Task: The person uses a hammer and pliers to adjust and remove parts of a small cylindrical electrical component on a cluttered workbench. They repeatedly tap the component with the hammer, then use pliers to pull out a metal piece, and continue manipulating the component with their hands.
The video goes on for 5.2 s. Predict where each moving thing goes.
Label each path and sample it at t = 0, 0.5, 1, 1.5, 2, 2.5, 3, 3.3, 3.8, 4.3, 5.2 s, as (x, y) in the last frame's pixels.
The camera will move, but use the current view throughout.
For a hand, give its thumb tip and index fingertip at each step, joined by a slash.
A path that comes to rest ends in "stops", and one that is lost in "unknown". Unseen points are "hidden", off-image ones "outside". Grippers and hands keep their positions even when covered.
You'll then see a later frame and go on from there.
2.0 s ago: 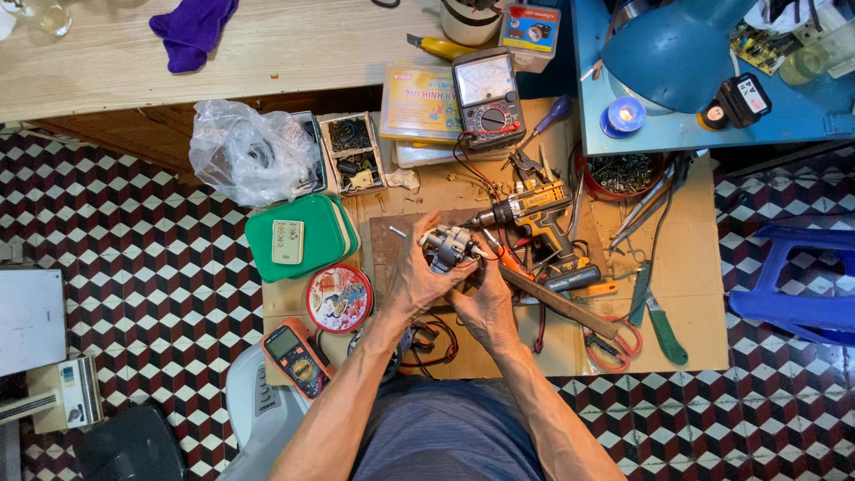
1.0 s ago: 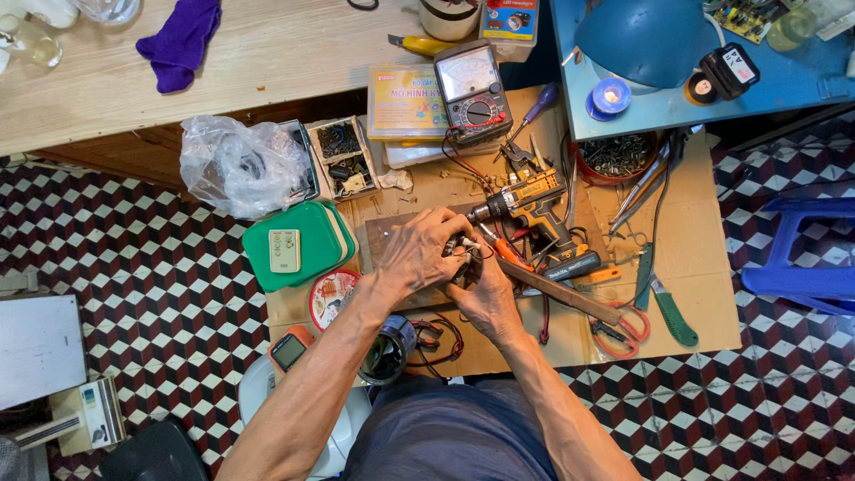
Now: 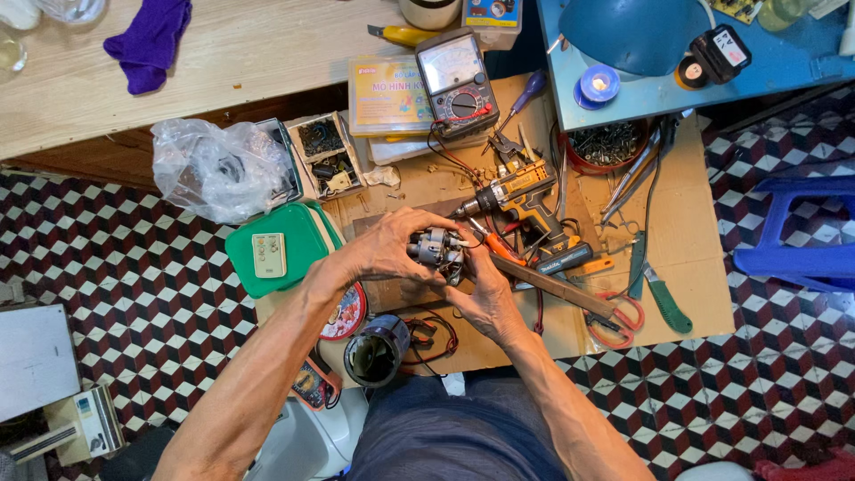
left hand: (433, 284)/(455, 227) (440, 282)/(462, 233) (435, 280)/(461, 237) (431, 285)/(454, 229) (432, 285)/(458, 229) (440, 289)/(467, 233) (446, 287)/(472, 233) (443, 287)/(471, 234) (444, 286)/(473, 231) (444, 292)/(472, 234) (453, 283)/(463, 235)
right hand: (436, 287)/(459, 225) (447, 286)/(451, 237) (460, 253)/(470, 235) (482, 249)/(485, 233) (475, 249)/(480, 230) (465, 248)/(470, 235) (462, 239)/(466, 229) (462, 240)/(465, 233) (475, 247)/(481, 227) (476, 245)/(482, 232) (466, 234)/(471, 235)

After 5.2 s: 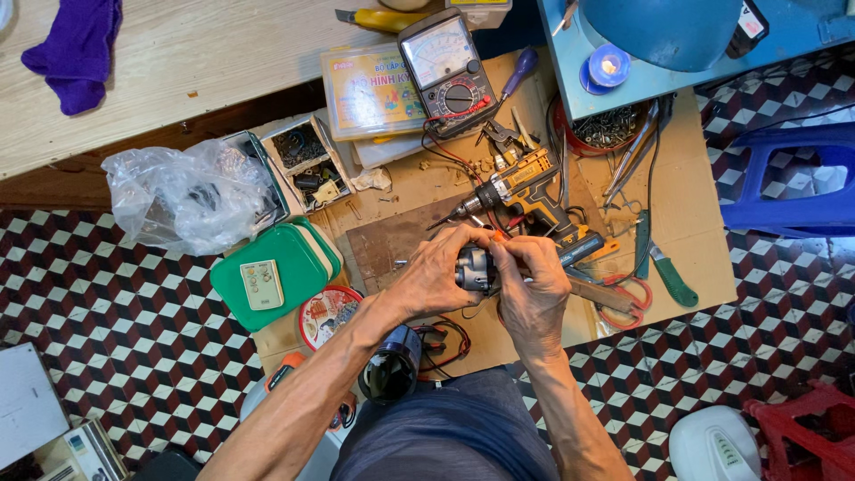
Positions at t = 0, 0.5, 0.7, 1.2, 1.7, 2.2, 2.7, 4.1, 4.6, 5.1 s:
right hand: (494, 249)/(499, 248) (496, 236)/(503, 238) (498, 238)/(503, 240) (492, 245)/(494, 243) (492, 241)/(499, 240) (504, 243)/(503, 235) (543, 273)/(544, 260) (498, 248)/(498, 238) stops

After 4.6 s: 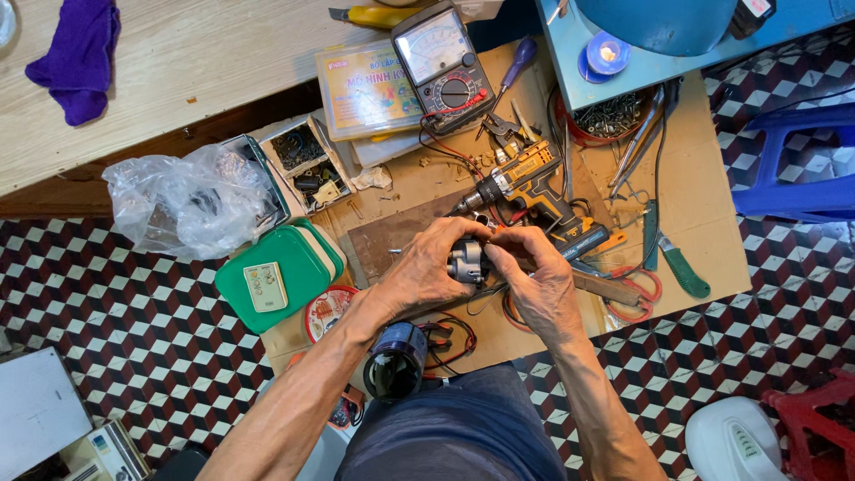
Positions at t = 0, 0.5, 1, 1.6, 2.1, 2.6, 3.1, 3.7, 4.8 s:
small cylindrical electric motor: (466, 262) (467, 262) (466, 262) (465, 262) (458, 260) (456, 264) (452, 274) (436, 282) (442, 294)
small metal spring piece: hidden hidden hidden hidden hidden hidden (517, 247) (509, 259) (503, 265)
left hand: (474, 287)/(487, 233) (472, 291)/(485, 231) (469, 291)/(485, 231) (469, 292)/(482, 228) (463, 291)/(470, 220) (464, 294)/(462, 226) (460, 304)/(456, 240) (445, 314)/(439, 249) (457, 324)/(438, 265)
right hand: (492, 253)/(496, 242) (494, 253)/(496, 243) (508, 252)/(501, 241) (499, 242)/(504, 226) (489, 264)/(494, 252) (486, 260)/(492, 248) (537, 257)/(538, 249) (526, 268)/(528, 260) (520, 273)/(521, 265)

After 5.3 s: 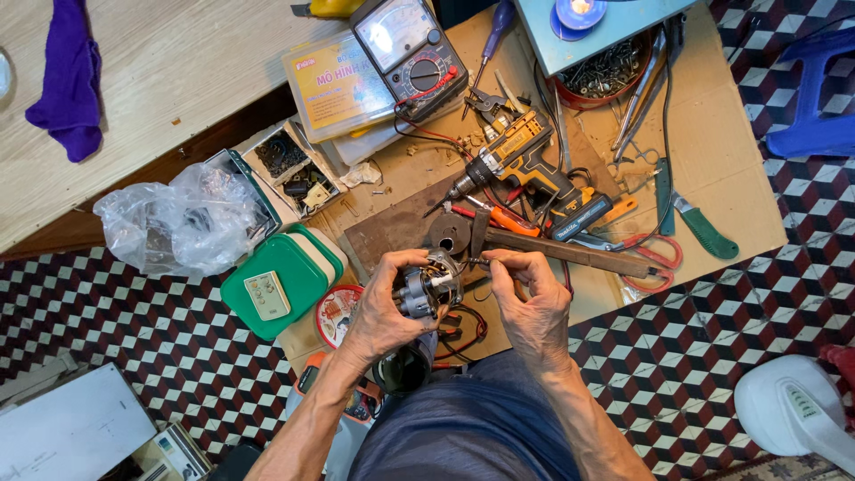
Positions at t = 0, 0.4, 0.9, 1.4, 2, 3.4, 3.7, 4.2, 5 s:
small cylindrical electric motor: (425, 287) (425, 284) (420, 286) (419, 284) (421, 281) (417, 285) (421, 283) (434, 276) (441, 263)
hammer with dark wooden handle: (561, 251) (561, 251) (561, 251) (561, 251) (561, 251) (561, 251) (561, 251) (550, 258) (517, 326)
left hand: (445, 315)/(421, 259) (439, 311)/(429, 255) (434, 312)/(431, 256) (427, 314)/(430, 254) (425, 313)/(431, 248) (426, 305)/(442, 253) (431, 304)/(446, 250) (438, 311)/(455, 248) (445, 295)/(461, 241)
right hand: (494, 266)/(496, 260) (494, 265)/(495, 259) (464, 261)/(447, 232) (454, 257)/(446, 234) (446, 269)/(448, 249) (430, 278)/(423, 266) (434, 282)/(431, 254) (530, 269)/(535, 234) (507, 367)/(524, 329)

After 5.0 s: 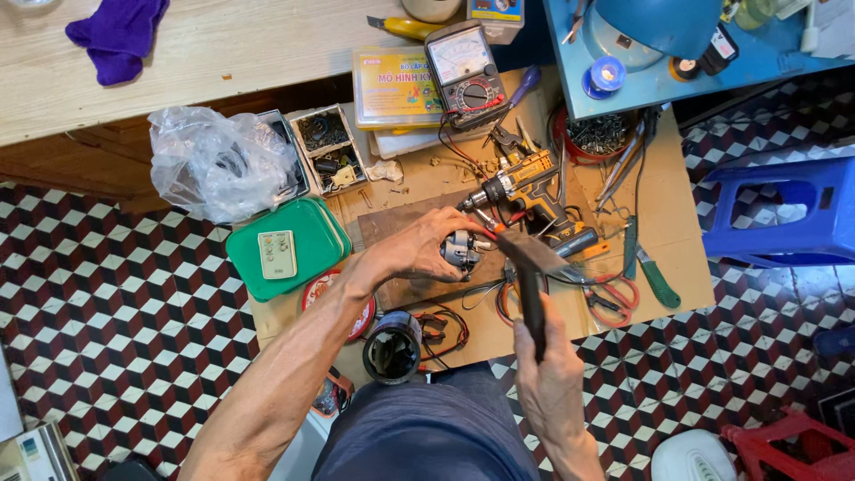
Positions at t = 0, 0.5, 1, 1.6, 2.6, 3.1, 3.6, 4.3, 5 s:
small cylindrical electric motor: (460, 249) (468, 250) (467, 248) (472, 247) stops
hammer with dark wooden handle: (530, 294) (510, 280) (515, 274) (505, 273) (513, 273) (515, 273) (519, 274) (518, 281) (519, 282)
left hand: (457, 279)/(482, 231) (466, 272)/(490, 233) (467, 276)/(485, 227) (468, 275)/(489, 229) (472, 272)/(496, 221) (473, 257)/(500, 222) (477, 262)/(501, 224) (475, 276)/(498, 218) (477, 274)/(502, 226)
right hand: (521, 327)/(535, 297) (499, 310)/(522, 271) (508, 318)/(534, 267) (499, 312)/(520, 264) (502, 308)/(525, 257) (506, 310)/(527, 263) (510, 310)/(531, 262) (508, 313)/(531, 271) (510, 315)/(531, 270)

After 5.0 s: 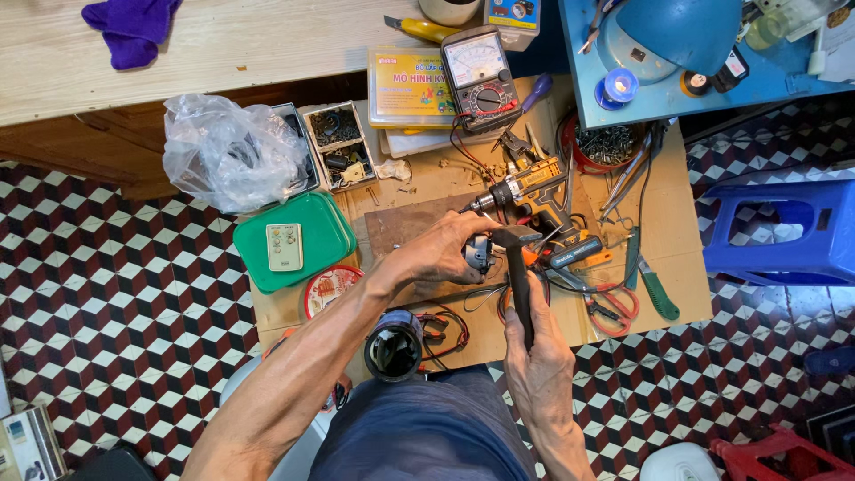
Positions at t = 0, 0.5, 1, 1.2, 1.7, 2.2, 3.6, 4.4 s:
hammer with dark wooden handle: (520, 286) (520, 287) (522, 286) (522, 287) (526, 287) (539, 282) (681, 319) (527, 282)
right hand: (512, 317)/(533, 273) (510, 315)/(533, 274) (512, 316)/(534, 275) (512, 315)/(534, 274) (515, 315)/(540, 273) (525, 313)/(554, 271) (600, 357)/(665, 323) (518, 312)/(536, 276)

